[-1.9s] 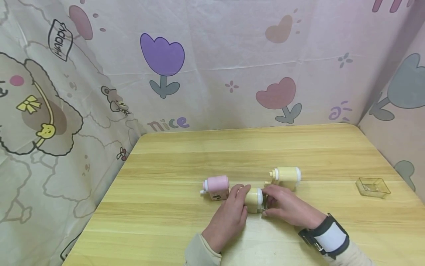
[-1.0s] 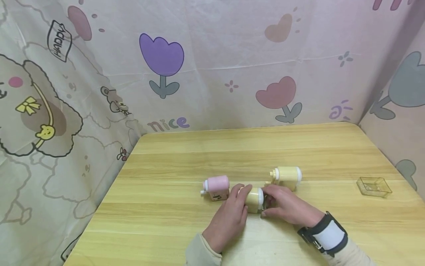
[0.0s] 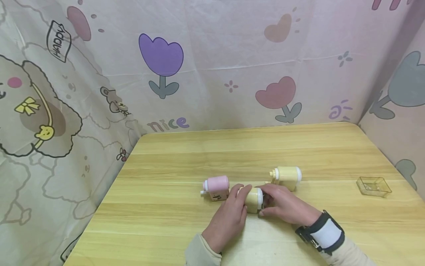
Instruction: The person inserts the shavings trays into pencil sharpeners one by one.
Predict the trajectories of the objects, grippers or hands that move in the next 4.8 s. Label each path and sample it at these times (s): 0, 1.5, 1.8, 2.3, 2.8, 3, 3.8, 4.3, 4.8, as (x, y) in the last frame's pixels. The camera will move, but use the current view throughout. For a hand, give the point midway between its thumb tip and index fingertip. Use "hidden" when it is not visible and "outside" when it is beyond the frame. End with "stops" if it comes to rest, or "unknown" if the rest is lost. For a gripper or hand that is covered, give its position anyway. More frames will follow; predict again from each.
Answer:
yellow pencil sharpener: (251, 199) (251, 200) (251, 199) (251, 199) (251, 199) (251, 199) (252, 184) stops
left hand: (245, 197) (245, 198) (245, 198) (245, 197) (245, 198) (245, 197) (246, 179) (254, 197) (254, 205)
right hand: (254, 206) (252, 206) (252, 206) (251, 206) (251, 207) (250, 206) (278, 201) (318, 185) unknown

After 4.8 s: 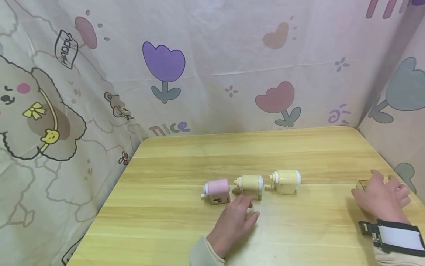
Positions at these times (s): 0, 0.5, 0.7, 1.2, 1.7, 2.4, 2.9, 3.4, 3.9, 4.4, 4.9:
clear shavings tray: (367, 187) (367, 188) (367, 188) (365, 188) (362, 188) (358, 188) (350, 187) (336, 186) (320, 193) (314, 198) (312, 203)

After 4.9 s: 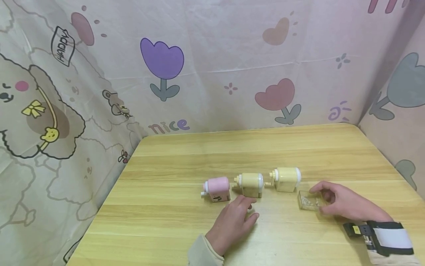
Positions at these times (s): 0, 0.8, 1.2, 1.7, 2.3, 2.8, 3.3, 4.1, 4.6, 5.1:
yellow pencil sharpener: (286, 179) (286, 179) (286, 179) (286, 179) (286, 179) (289, 179) (289, 179) (285, 195) (275, 209) (275, 208)
clear shavings tray: (312, 201) (308, 206) (304, 209) (301, 212) stops
left hand: (253, 209) (254, 210) (254, 210) (256, 211) (275, 206) (285, 173) (283, 178) (279, 193) (269, 207) (268, 207)
right hand: (313, 204) (311, 210) (308, 213) (305, 216) stops

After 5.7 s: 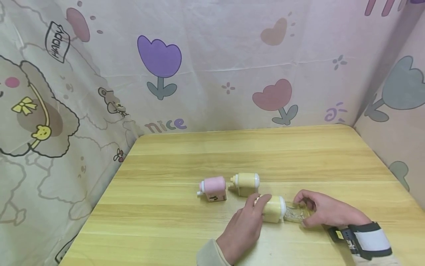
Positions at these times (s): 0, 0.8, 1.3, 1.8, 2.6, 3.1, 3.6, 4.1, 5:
clear shavings tray: (296, 212) (295, 210) (292, 211) (292, 211) (292, 211) (289, 213) (287, 214) stops
right hand: (299, 217) (298, 214) (295, 214) (295, 215) (294, 214) (291, 216) (287, 217) (283, 216) (279, 214)

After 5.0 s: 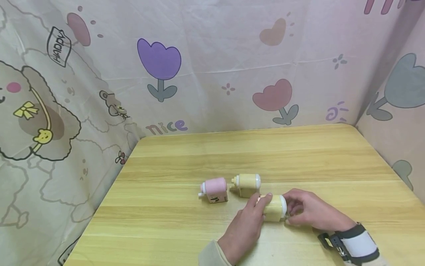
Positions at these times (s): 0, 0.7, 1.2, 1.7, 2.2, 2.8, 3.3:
yellow pencil sharpener: (273, 208) (273, 208) (272, 207) (273, 207) (273, 207) (284, 199) hidden
left hand: (266, 207) (266, 206) (265, 206) (266, 206) (266, 206) (277, 196) unknown
right hand: (281, 214) (279, 216) (277, 214) (276, 215) (274, 215) (292, 205) unknown

